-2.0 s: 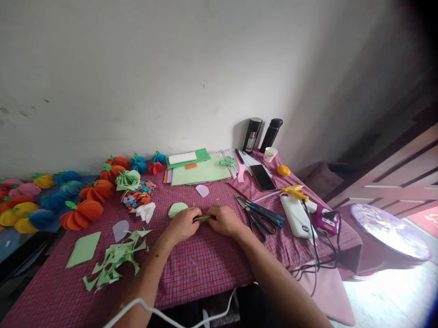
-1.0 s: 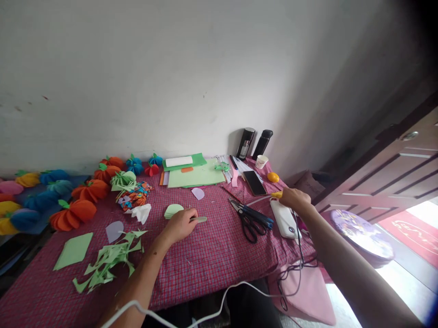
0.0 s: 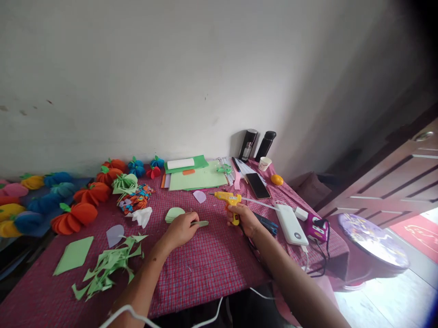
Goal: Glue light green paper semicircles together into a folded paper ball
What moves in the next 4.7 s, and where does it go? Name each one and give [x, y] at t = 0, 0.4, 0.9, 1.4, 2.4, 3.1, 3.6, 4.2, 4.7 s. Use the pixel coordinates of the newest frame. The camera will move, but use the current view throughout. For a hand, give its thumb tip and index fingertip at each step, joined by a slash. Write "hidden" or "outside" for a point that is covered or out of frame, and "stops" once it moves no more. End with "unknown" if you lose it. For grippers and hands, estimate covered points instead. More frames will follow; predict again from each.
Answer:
yellow hot glue gun: [231, 200] [234, 199] [222, 204] [218, 207] [220, 205] [226, 208] [221, 216] [212, 216] [215, 216]
light green paper semicircle: [202, 224] [200, 215] [203, 217] [205, 222] stops
light green paper semicircle: [174, 214] [174, 214] [174, 214] [174, 214] [188, 208] [191, 201] [189, 195] stops
left hand: [197, 224]/[197, 226] [200, 219]/[198, 217] [202, 222]/[199, 220] [201, 222]/[199, 221] [181, 208]/[182, 213] [192, 216]/[193, 206] [198, 223]/[193, 200] stops
right hand: [229, 207]/[229, 210] [228, 208]/[228, 206] [213, 214]/[215, 214] [211, 218]/[214, 219] [213, 213]/[215, 216] [221, 216]/[222, 216] [221, 226]/[221, 229] [214, 224]/[202, 218] [215, 223]/[205, 216]

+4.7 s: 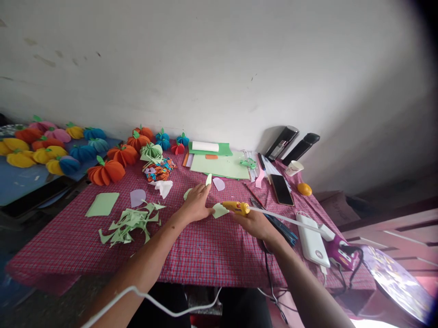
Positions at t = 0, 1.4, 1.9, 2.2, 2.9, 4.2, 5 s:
yellow hot glue gun: [239, 208] [236, 209] [238, 208] [241, 210] [245, 214] [243, 210] [236, 212]
right hand: [234, 215]/[224, 204] [233, 215]/[223, 209] [234, 215]/[226, 208] [238, 215]/[230, 210] [243, 221]/[236, 218] [240, 216]/[235, 216] unknown

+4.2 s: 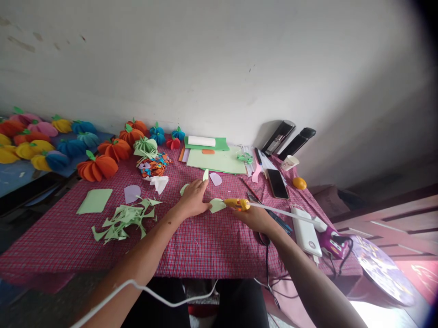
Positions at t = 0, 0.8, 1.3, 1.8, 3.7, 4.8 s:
yellow hot glue gun: [240, 204] [233, 206] [229, 208] [231, 205] hidden [229, 210]

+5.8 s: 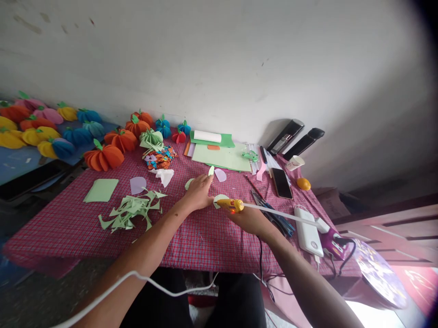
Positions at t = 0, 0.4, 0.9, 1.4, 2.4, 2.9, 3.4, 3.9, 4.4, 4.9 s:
yellow hot glue gun: [233, 205] [234, 205] [234, 206] [236, 206] [238, 208] [243, 206] [247, 206] [250, 204] [255, 204] [271, 193]

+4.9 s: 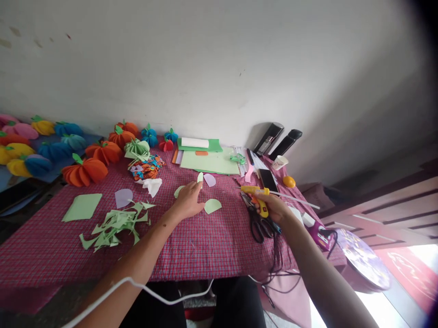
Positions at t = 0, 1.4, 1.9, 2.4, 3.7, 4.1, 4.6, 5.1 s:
yellow hot glue gun: [258, 193] [262, 202] stops
light green paper semicircle: [200, 178] [214, 202] [214, 204] stops
dark red pencil: [238, 184] [238, 184] [238, 184] [238, 184] [238, 184] [237, 180] [239, 163] [215, 206]
left hand: [202, 202]/[205, 185] [208, 201]/[209, 199] [208, 203]/[209, 200] [207, 205]/[209, 201] [206, 206]/[209, 203] [206, 206]/[207, 202] [205, 207]/[205, 203] [207, 207]/[204, 204]
right hand: [254, 195]/[251, 197] [220, 199]/[220, 203] [219, 200]/[218, 203] [219, 201]/[217, 204] [219, 201]/[217, 204] [233, 188]/[234, 187] [241, 172]/[241, 172] [222, 212]/[220, 215]

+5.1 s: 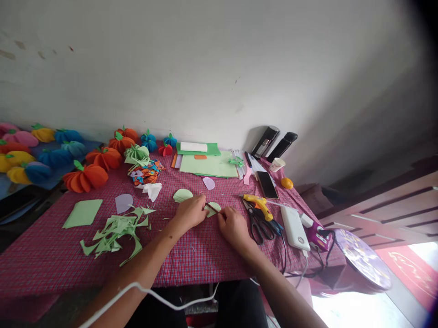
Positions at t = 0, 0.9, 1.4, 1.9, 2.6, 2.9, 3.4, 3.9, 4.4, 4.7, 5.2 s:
dark red pencil: [214, 209] [220, 203] [214, 205] [215, 209] [215, 209] [207, 220] [227, 209] [212, 209] [231, 200] [228, 194] [228, 194]
left hand: [207, 210]/[203, 207] [206, 211]/[203, 208] [206, 211]/[203, 208] [210, 204]/[218, 207] [209, 204]/[216, 206] [209, 203]/[217, 206] [198, 206]/[207, 208] [203, 216]/[207, 219] [203, 212]/[207, 215] [200, 205]/[203, 207] [208, 210]/[207, 204]
right hand: [222, 215]/[220, 218] [224, 210]/[225, 214] [221, 211]/[222, 214] [220, 215]/[219, 217] [220, 218]/[219, 219] [214, 230]/[213, 232] [232, 221]/[230, 224] [220, 216]/[219, 220] [232, 206]/[230, 200] [218, 207]/[215, 204] [221, 205]/[219, 207]

